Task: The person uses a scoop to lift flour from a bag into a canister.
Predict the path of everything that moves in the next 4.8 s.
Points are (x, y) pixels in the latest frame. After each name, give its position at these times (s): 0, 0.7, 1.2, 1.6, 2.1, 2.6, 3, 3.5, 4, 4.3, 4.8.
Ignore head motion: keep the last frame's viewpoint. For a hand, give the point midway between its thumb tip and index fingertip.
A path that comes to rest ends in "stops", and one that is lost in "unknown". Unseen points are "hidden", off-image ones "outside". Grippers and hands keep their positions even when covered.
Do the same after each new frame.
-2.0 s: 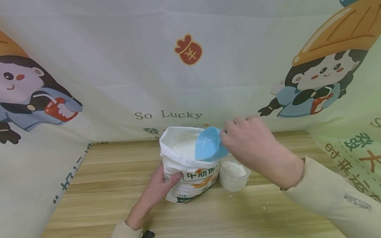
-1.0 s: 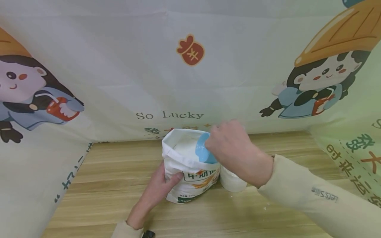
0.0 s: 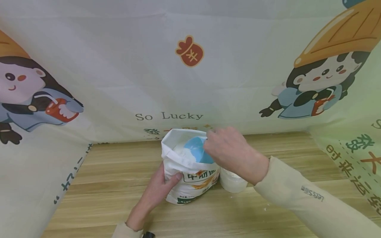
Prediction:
blue plastic scoop: (198, 149) (197, 149) (196, 149) (196, 149) (197, 149) (197, 148) (198, 147) (201, 145) (203, 144) (209, 142) (219, 137)
right hand: (209, 146) (204, 150) (203, 152) (204, 151) (205, 152) (206, 150) (208, 148) (211, 148) (215, 147) (219, 144) (230, 141)

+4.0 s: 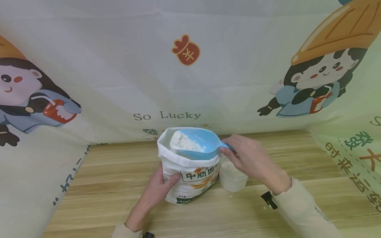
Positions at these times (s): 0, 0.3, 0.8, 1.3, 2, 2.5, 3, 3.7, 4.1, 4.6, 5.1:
blue plastic scoop: (202, 143) (207, 141) (217, 136) (229, 133) (250, 137) (260, 146) (265, 156) (264, 161) (263, 161) (259, 160) (254, 160)
right hand: (214, 146) (218, 143) (228, 140) (239, 139) (257, 142) (266, 149) (269, 156) (270, 160) (270, 157) (261, 155) (260, 155)

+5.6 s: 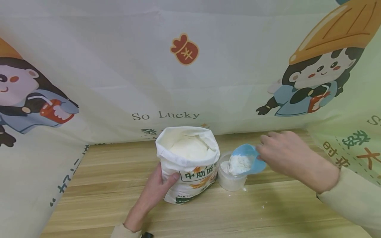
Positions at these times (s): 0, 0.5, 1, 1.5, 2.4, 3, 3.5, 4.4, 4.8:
blue plastic scoop: (249, 159) (248, 158) (248, 155) (250, 152) (256, 139) (230, 134) (210, 139) (208, 147) (203, 149)
right hand: (254, 155) (256, 149) (256, 148) (257, 146) (266, 138) (244, 135) (225, 139) (223, 141) (214, 144)

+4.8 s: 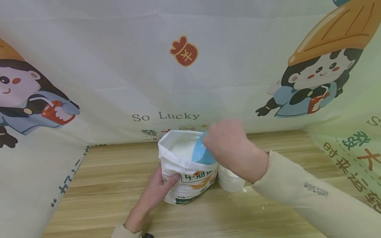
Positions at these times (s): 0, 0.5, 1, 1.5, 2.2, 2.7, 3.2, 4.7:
blue plastic scoop: (202, 149) (195, 151) (192, 149) (192, 149) (191, 148) (192, 148) (192, 147) (200, 142)
right hand: (213, 145) (204, 146) (202, 147) (201, 147) (199, 147) (201, 147) (201, 149) (214, 144)

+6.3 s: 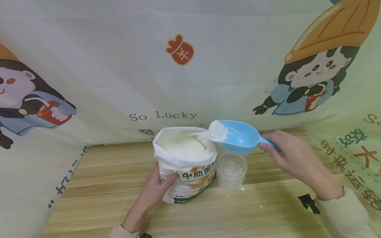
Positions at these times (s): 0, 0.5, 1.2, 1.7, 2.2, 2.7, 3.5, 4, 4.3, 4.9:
blue plastic scoop: (240, 137) (254, 144) (261, 155) (262, 158) (260, 159) (258, 159) (254, 157) (252, 156) (251, 156) (249, 154)
right hand: (249, 142) (262, 148) (267, 155) (269, 157) (267, 156) (264, 154) (259, 154) (257, 153) (256, 152) (260, 146)

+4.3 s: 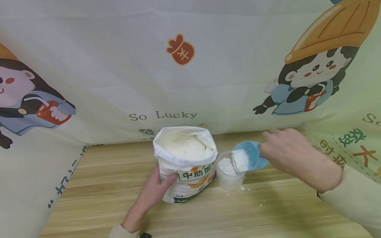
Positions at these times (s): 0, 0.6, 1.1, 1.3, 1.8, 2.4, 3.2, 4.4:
blue plastic scoop: (251, 155) (249, 153) (249, 152) (250, 152) (255, 154) (261, 150) (276, 154) (265, 168)
right hand: (256, 152) (260, 145) (260, 145) (259, 147) (263, 153) (269, 154) (282, 161) (270, 172)

